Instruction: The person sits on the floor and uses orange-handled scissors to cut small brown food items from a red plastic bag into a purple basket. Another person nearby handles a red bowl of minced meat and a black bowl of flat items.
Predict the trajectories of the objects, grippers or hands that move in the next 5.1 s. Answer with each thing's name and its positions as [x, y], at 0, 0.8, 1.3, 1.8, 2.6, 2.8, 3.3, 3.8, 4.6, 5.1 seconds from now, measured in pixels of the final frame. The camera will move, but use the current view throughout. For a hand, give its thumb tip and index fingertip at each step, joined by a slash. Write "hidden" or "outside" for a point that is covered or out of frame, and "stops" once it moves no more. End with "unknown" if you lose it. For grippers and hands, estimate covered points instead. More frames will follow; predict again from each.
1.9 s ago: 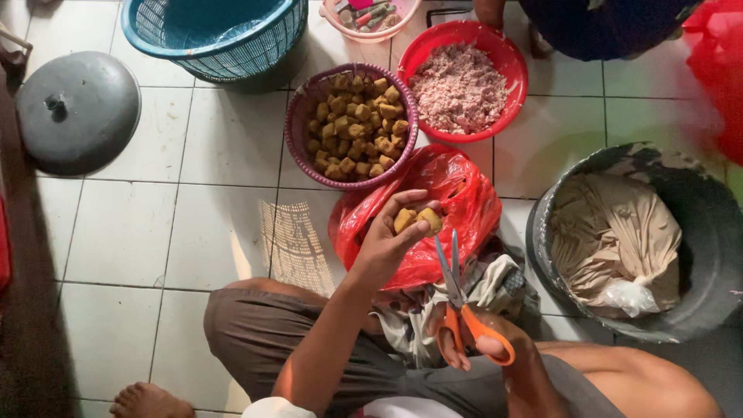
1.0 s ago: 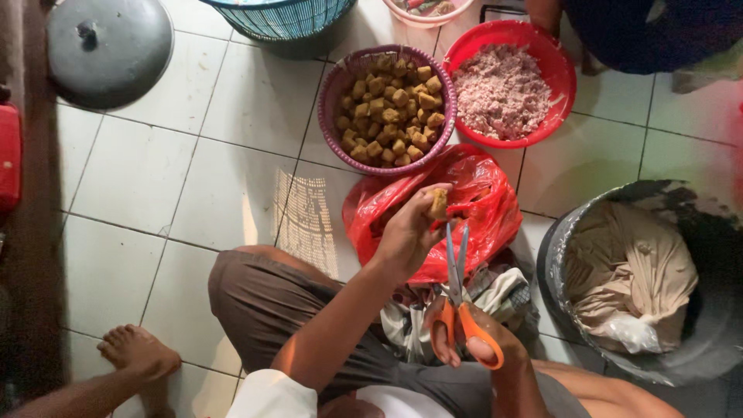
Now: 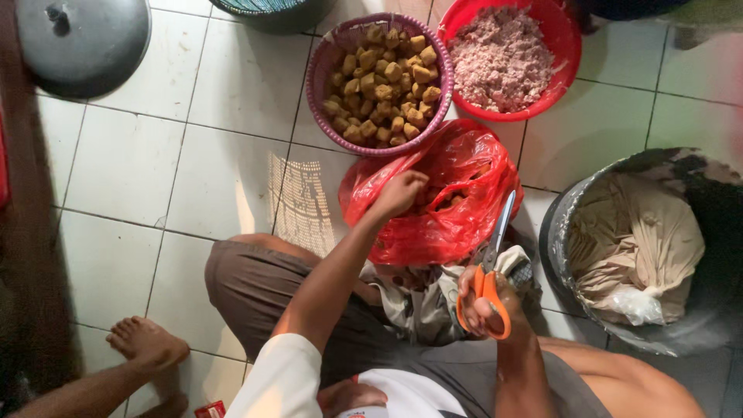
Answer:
orange-handled scissors: [485, 276] [474, 273] [461, 275] [460, 290] [481, 270] [503, 247] [471, 278] [468, 303] [486, 278] [480, 277]
brown fried tofu cube: hidden hidden [445, 197] [445, 181] hidden hidden hidden hidden hidden hidden
brown fried tofu cube: hidden hidden hidden [437, 208] [417, 145] [481, 240] [444, 186] [448, 205] hidden hidden
left hand: [419, 182]/[425, 177] [404, 217]/[401, 206] [454, 197]/[452, 200] [438, 170]/[458, 163] [396, 113]/[412, 111] [474, 229]/[483, 206] [425, 187]/[440, 184] [434, 200]/[449, 198] [423, 183]/[423, 171] [409, 218]/[404, 199]
right hand: [498, 281]/[465, 292] [475, 284]/[455, 289] [459, 301]/[437, 288] [488, 323]/[428, 304] [480, 272]/[457, 273] [491, 249]/[475, 239] [478, 281]/[441, 287] [488, 311]/[431, 321] [487, 313]/[459, 293] [486, 304]/[457, 294]

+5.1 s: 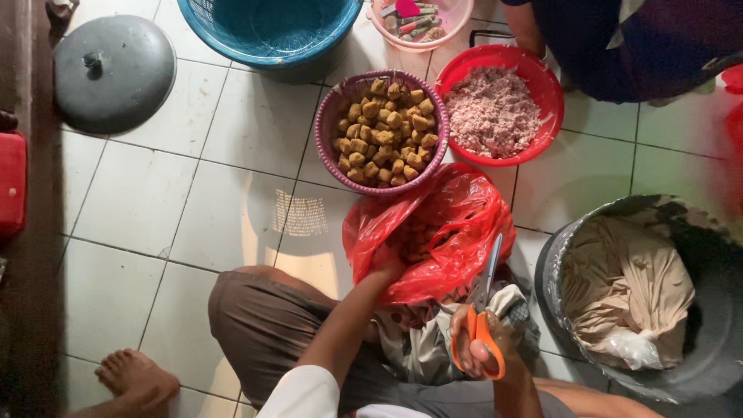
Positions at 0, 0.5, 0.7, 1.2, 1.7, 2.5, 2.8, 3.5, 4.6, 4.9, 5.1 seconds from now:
orange-handled scissors: [477, 313] [478, 321] [479, 320] [465, 332] [464, 325] [454, 328] [463, 334] [480, 317] [475, 318] [488, 280] [497, 279]
brown fried tofu cube: hidden hidden hidden [446, 233] [456, 279] hidden hidden hidden hidden hidden hidden
brown fried tofu cube: hidden hidden hidden hidden [428, 277] [433, 231] [453, 262] hidden hidden hidden hidden
brown fried tofu cube: hidden hidden hidden hidden hidden hidden hidden hidden [410, 241] [457, 267] [463, 263]
left hand: [409, 256]/[404, 237] [406, 244]/[401, 233] [408, 244]/[403, 238] [435, 227]/[455, 221] [454, 277]/[456, 273] [418, 233]/[431, 221] [449, 264]/[460, 249] [408, 208]/[420, 206] [416, 241]/[414, 233] [448, 260]/[452, 250] [459, 274]/[460, 261]
right hand: [484, 341]/[456, 330] [484, 351]/[456, 338] [494, 327]/[458, 336] [495, 364]/[431, 348] [474, 353]/[443, 346] [478, 359]/[428, 348] [481, 355]/[434, 356] [489, 336]/[461, 338] [483, 327]/[456, 333] [455, 286]/[462, 277] [460, 280]/[466, 273]

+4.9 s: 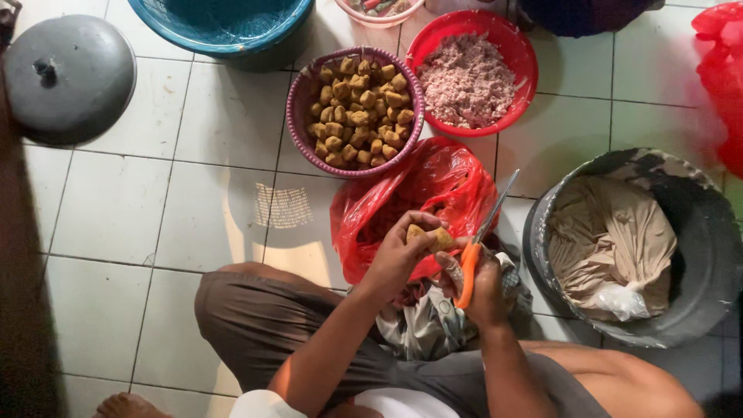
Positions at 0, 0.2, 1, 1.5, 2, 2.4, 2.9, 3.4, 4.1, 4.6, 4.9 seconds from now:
orange-handled scissors: [474, 248] [481, 246] [463, 301] [480, 271] [490, 250] [448, 304] [455, 287] [440, 289] [466, 299] [466, 285] [467, 282]
brown fried tofu cube: [416, 235] [418, 248] [420, 256] [428, 192] [458, 252] [422, 200] [417, 204] hidden hidden hidden hidden
brown fried tofu cube: hidden hidden hidden hidden hidden [410, 229] [407, 222] [405, 216] [451, 244] hidden hidden
left hand: [432, 233]/[435, 222] [443, 246]/[444, 233] [446, 261]/[446, 257] [419, 168]/[432, 154] [455, 258]/[467, 241] [410, 202]/[420, 181] [413, 205]/[419, 181] [394, 209]/[407, 196] [448, 246]/[455, 239] [392, 170]/[402, 182] [416, 239]/[401, 230]
right hand: [441, 258]/[448, 248] [445, 251]/[451, 244] [481, 301]/[441, 332] [478, 272]/[459, 279] [465, 259]/[466, 260] [479, 345]/[415, 322] [454, 317]/[435, 304] [453, 321]/[420, 307] [467, 319]/[449, 321] [481, 284]/[450, 305] [468, 300]/[452, 302]

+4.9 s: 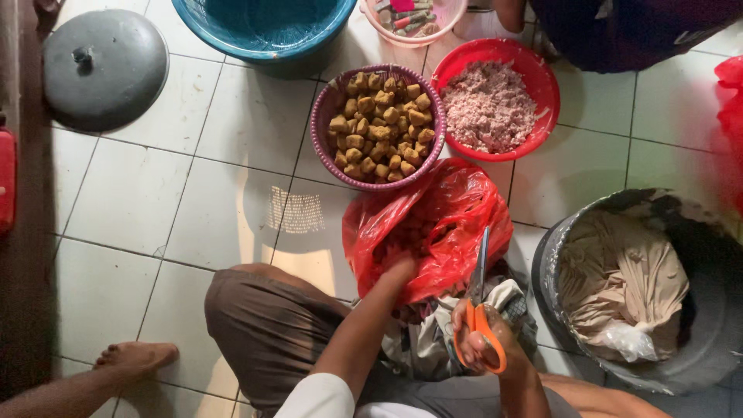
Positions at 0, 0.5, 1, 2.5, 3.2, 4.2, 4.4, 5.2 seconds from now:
orange-handled scissors: [476, 307] [466, 308] [460, 326] [456, 324] [472, 302] [484, 301] [468, 303] [475, 307]
brown fried tofu cube: hidden [410, 230] [447, 234] hidden hidden hidden hidden hidden
brown fried tofu cube: hidden hidden hidden hidden hidden hidden [429, 237] [398, 161]
left hand: [423, 256]/[409, 246] [416, 230]/[410, 226] [444, 235]/[454, 237] [436, 242]/[437, 216] [406, 173]/[416, 181] [405, 229]/[399, 227] [431, 238]/[435, 234] [398, 162]/[406, 156]
right hand: [476, 325]/[459, 325] [462, 338]/[448, 327] [493, 373]/[434, 349] [493, 361]/[431, 346] [477, 332]/[454, 321] [491, 334]/[466, 321] [484, 340]/[447, 322] [475, 342]/[457, 330]

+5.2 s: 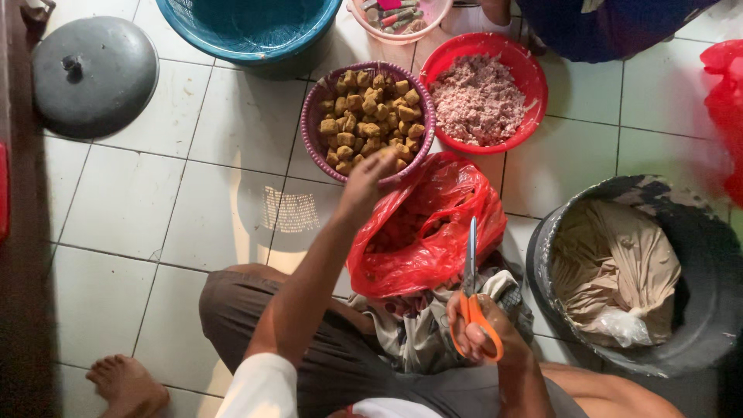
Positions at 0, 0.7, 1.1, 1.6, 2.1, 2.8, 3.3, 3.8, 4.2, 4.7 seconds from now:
orange-handled scissors: [469, 297] [479, 293] [466, 299] [459, 312] [467, 297] [459, 291] [461, 293] [464, 313] [468, 303] [458, 304]
brown fried tofu cube: hidden hidden [422, 227] [448, 239] [403, 180] hidden hidden hidden hidden hidden
brown fried tofu cube: hidden hidden hidden hidden hidden hidden [430, 226] [453, 227] [442, 244] hidden
brown fried tofu cube: hidden hidden hidden hidden hidden hidden [411, 231] [416, 232] [413, 247] [394, 192]
left hand: [389, 156]/[397, 151] [411, 238]/[407, 222] [427, 230]/[421, 221] [446, 244]/[450, 218] [397, 180]/[394, 168] [398, 240]/[399, 233] [430, 235]/[423, 229] [451, 239]/[455, 235] [443, 249]/[440, 252] [396, 182]/[403, 180]
right hand: [469, 331]/[452, 321] [484, 325]/[462, 317] [485, 335]/[447, 319] [498, 353]/[436, 334] [462, 332]/[451, 318] [457, 321]/[446, 315] [462, 327]/[442, 312] [499, 361]/[441, 338] [464, 338]/[449, 323] [472, 304]/[440, 324]

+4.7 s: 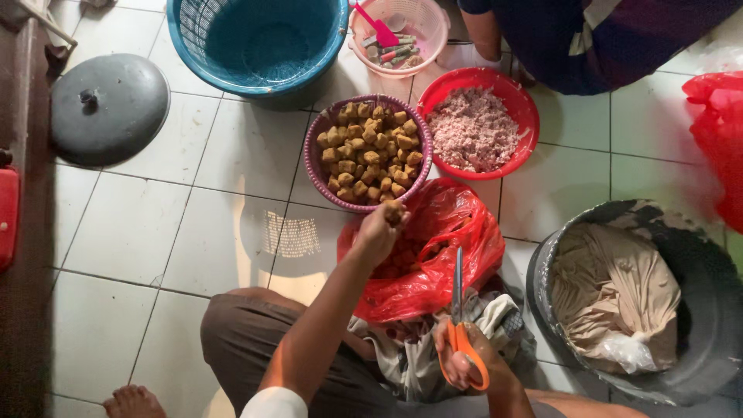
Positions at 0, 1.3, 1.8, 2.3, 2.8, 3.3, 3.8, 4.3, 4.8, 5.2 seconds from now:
orange-handled scissors: [456, 324] [473, 319] [463, 316] [459, 323] [466, 319] [465, 338] [474, 318] [496, 290] [462, 333] [467, 322]
brown fried tofu cube: hidden hidden hidden hidden hidden [453, 246] [409, 185] hidden hidden hidden
brown fried tofu cube: hidden hidden hidden hidden hidden hidden [404, 210] [463, 281] [447, 233] [446, 245]
left hand: [394, 203]/[401, 201] [411, 195]/[414, 190] [413, 271]/[404, 254] [412, 284]/[409, 297] [412, 231]/[411, 234] [436, 245]/[462, 235] [390, 184]/[412, 178] [465, 274]/[474, 262] [437, 232]/[442, 214] [444, 241]/[446, 221]
right hand: [471, 324]/[439, 345] [472, 352]/[455, 337] [475, 317]/[450, 338] [471, 322]/[443, 344] [466, 354]/[445, 338] [504, 388]/[440, 363] [476, 352]/[459, 342] [471, 290]/[463, 289] [495, 382]/[434, 355] [463, 353]/[445, 339]

